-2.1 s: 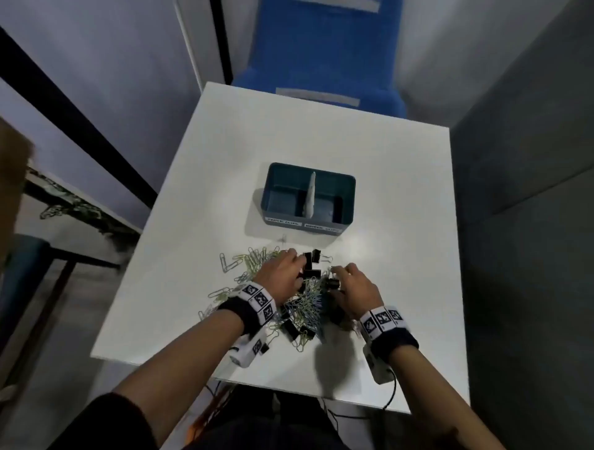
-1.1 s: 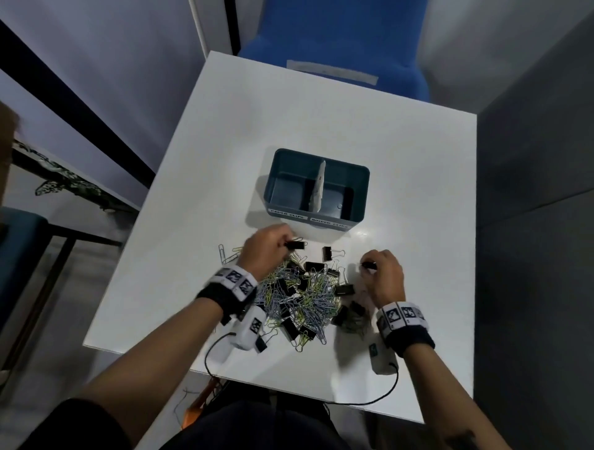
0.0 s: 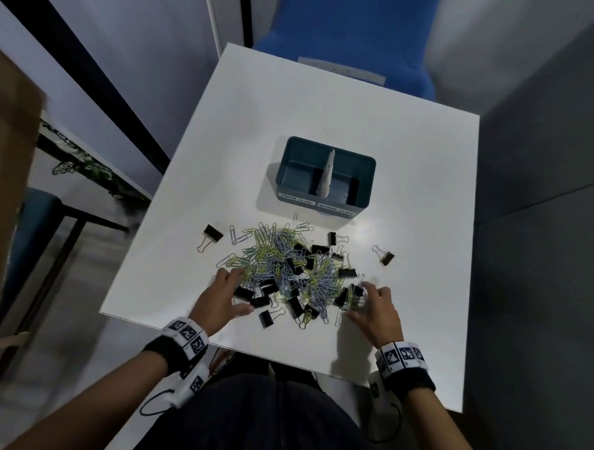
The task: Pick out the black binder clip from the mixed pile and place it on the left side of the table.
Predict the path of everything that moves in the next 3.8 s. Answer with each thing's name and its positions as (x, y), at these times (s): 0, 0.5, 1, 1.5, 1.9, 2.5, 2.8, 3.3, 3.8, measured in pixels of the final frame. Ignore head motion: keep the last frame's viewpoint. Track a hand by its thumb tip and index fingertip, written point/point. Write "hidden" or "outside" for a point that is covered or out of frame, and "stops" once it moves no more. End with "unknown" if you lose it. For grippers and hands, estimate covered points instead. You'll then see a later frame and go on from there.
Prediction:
black binder clip: (244, 293) (265, 284) (263, 282) (258, 285) (254, 287) (247, 291) (195, 272) stops
black binder clip: hidden hidden (354, 282) (353, 277) (377, 278) hidden hidden hidden hidden
black binder clip: (347, 273) (347, 273) (347, 273) (347, 273) (347, 273) (355, 265) (365, 262) (394, 275) (392, 271)
pile of mixed clips: (292, 271) (298, 264) (306, 266) stops
left hand: (254, 309)/(246, 273) (278, 296)/(267, 280) (261, 292)/(259, 280) (262, 306)/(274, 289) (256, 305)/(268, 291) (244, 303)/(248, 289) (194, 285)/(192, 273) (236, 293)/(235, 267) (274, 273)/(279, 257)
right hand: (347, 315)/(360, 288) (338, 299)/(344, 288) (357, 300)/(358, 299) (349, 282)/(354, 269) (377, 282)/(375, 278) (353, 270)/(358, 261) (362, 270)/(367, 261) (395, 284)/(398, 272) (347, 262)/(352, 238)

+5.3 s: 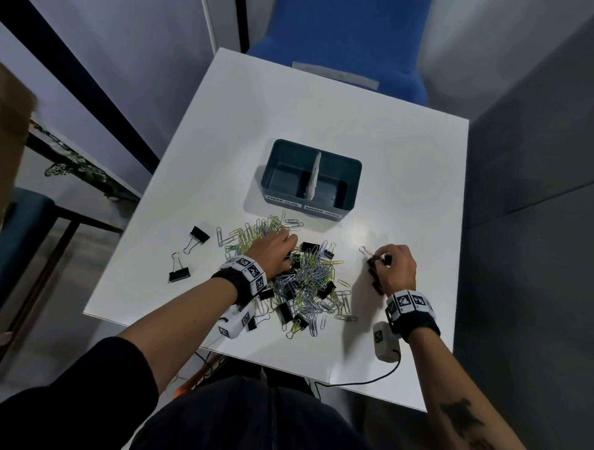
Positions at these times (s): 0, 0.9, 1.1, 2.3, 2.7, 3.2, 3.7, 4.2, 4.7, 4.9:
black binder clip: hidden (292, 250) (276, 248) (179, 239) stops
small black binder clip: (328, 253) (329, 254) (332, 255) (372, 264) (382, 265) stops
black binder clip: hidden hidden hidden (304, 326) (304, 326) hidden hidden hidden (367, 281) (375, 272)
pile of mixed clips: (297, 274) (297, 274) (297, 274) (297, 274) (297, 274) (270, 261) (272, 259) (277, 264) stops
left hand: (289, 264)/(288, 249) (278, 262)/(289, 248) (283, 257)/(286, 251) (179, 236)/(179, 229) (243, 318)/(241, 289) (249, 315)/(262, 292) (263, 301)/(264, 294) (271, 325)/(285, 302) (263, 319)/(283, 296) (261, 312)/(285, 291)
right hand: (382, 264)/(376, 257) (328, 257)/(330, 250) (325, 256)/(328, 252) (366, 266)/(368, 260) (305, 337)/(309, 316) (297, 319)/(297, 310) (305, 319)/(302, 303) (305, 317)/(306, 311) (351, 283)/(361, 279) (365, 276)/(369, 271)

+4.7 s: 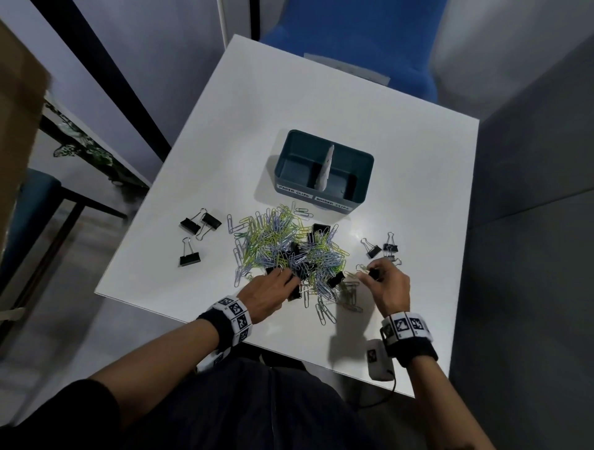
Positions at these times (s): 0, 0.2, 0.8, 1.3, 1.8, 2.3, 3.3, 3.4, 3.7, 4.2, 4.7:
black binder clip: (374, 273) (383, 264) (397, 265) (407, 266) stops
black binder clip: hidden hidden (299, 289) (299, 289) (299, 289) (297, 292) (380, 264) (365, 263) stops
left hand: (271, 306)/(290, 284) (269, 299)/(293, 279) (272, 304)/(287, 288) (247, 272)/(249, 267) (216, 275)/(217, 263) (262, 295)/(274, 276) (197, 244)/(200, 231) (210, 248)/(213, 233) (250, 258)/(254, 228) (243, 300)/(231, 256) (268, 289)/(267, 264)
right hand: (358, 274)/(368, 270) (372, 267)/(376, 264) (381, 268)/(384, 260) (343, 292)/(345, 271) (315, 305)/(313, 293) (299, 304)/(296, 285) (392, 270)/(392, 260) (389, 271)/(389, 261) (330, 295)/(336, 272) (328, 302)/(341, 280) (315, 297)/(328, 273)

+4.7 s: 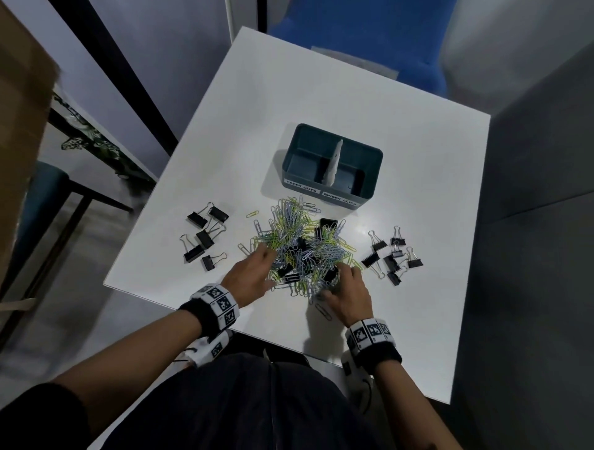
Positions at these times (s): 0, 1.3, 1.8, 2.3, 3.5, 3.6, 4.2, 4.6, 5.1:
black binder clip: hidden (292, 247) hidden hidden (212, 228) stops
black binder clip: (331, 275) (355, 259) (394, 254) hidden (392, 250) (392, 250) hidden hidden hidden
black binder clip: hidden hidden hidden hidden hidden hidden (356, 252) (315, 241) (357, 259)
left hand: (275, 284)/(274, 258) (287, 275)/(290, 259) (265, 261)/(283, 248) (226, 228)/(240, 227) (331, 280)/(344, 269) (337, 278)/(350, 268) (362, 261)/(366, 250) (323, 249)/(318, 251) (361, 266)/(361, 260)
right hand: (321, 292)/(335, 268) (348, 272)/(359, 261) (385, 261)/(401, 252) (355, 252)/(360, 242) (389, 268)/(397, 268) (391, 270)/(396, 268) (368, 274)/(371, 267) (352, 279)/(354, 276) (364, 255)/(367, 252)

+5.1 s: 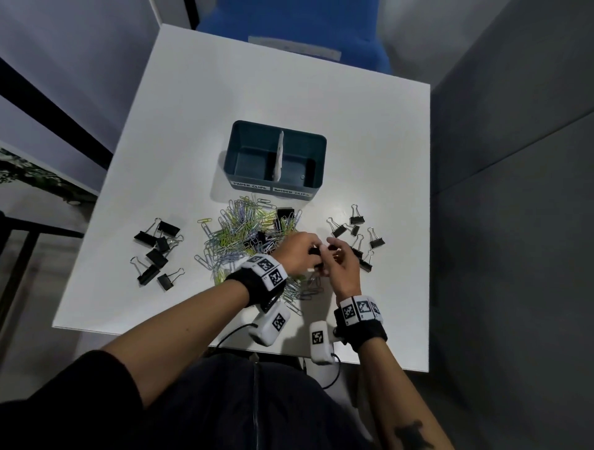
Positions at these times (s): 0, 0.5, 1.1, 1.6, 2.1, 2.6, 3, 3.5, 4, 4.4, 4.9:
black binder clip: hidden hidden hidden hidden (268, 244) (242, 236) (173, 230) (179, 237) (185, 244) stops
black binder clip: hidden hidden hidden hidden (273, 215) (273, 215) (273, 215) (273, 215) (276, 214) (273, 221) (269, 231)
black binder clip: (316, 251) (337, 252) hidden hidden hidden hidden hidden hidden hidden hidden hidden
black binder clip: (285, 213) (285, 213) (285, 213) (295, 219) (305, 224) (347, 232) (365, 237) hidden hidden hidden hidden
black binder clip: hidden hidden hidden hidden hidden (279, 233) (279, 233) (279, 233) (289, 240) (297, 247) (363, 235)
left hand: (322, 256)/(321, 250) (304, 286)/(313, 258) (313, 288)/(323, 257) (270, 260)/(266, 233) (273, 259)/(264, 247) (253, 238)/(253, 237) (182, 232)/(182, 228) (205, 231)/(208, 218) (266, 234)/(282, 215) (269, 238)/(268, 229) (262, 235)/(266, 227)
right hand: (322, 246)/(326, 241) (343, 249)/(337, 242) (342, 257)/(338, 247) (294, 232)/(275, 212) (301, 231)/(306, 222) (342, 235)/(345, 229) (357, 240)/(362, 233) (294, 251)/(285, 233) (280, 260)/(281, 238) (289, 246)/(299, 245) (355, 237)/(357, 229)

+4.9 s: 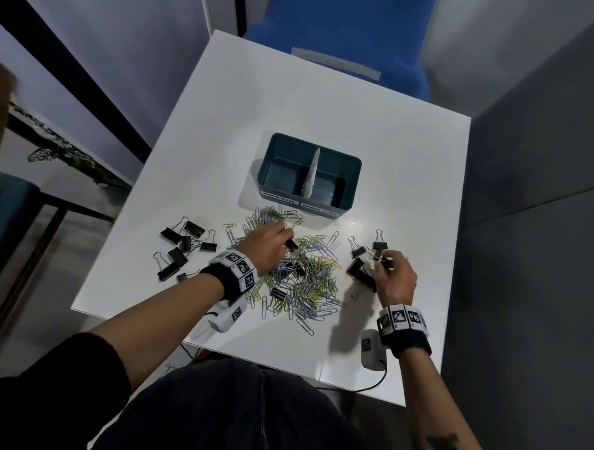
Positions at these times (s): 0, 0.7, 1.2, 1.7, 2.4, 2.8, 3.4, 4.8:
black binder clip: (291, 245) hidden hidden (286, 246) (195, 232) (194, 237) (192, 245) (192, 245)
black binder clip: (258, 265) (258, 265) (258, 265) (258, 265) (258, 265) (258, 265) hidden (259, 250)
black binder clip: hidden hidden (299, 270) (289, 269) (286, 270) (285, 271) hidden (354, 268)
left hand: (284, 248)/(289, 240) (295, 253)/(289, 247) (287, 258)/(286, 249) (292, 251)/(288, 245) (198, 238)/(197, 232) (204, 250)/(203, 242) (244, 282)/(260, 260) (259, 260)/(263, 254)
right hand: (377, 264)/(380, 256) (327, 282)/(328, 268) (305, 287)/(307, 268) (298, 287)/(301, 274) (290, 282)/(285, 265) (303, 282)/(286, 261) (299, 274)/(297, 270) (349, 273)/(352, 265)

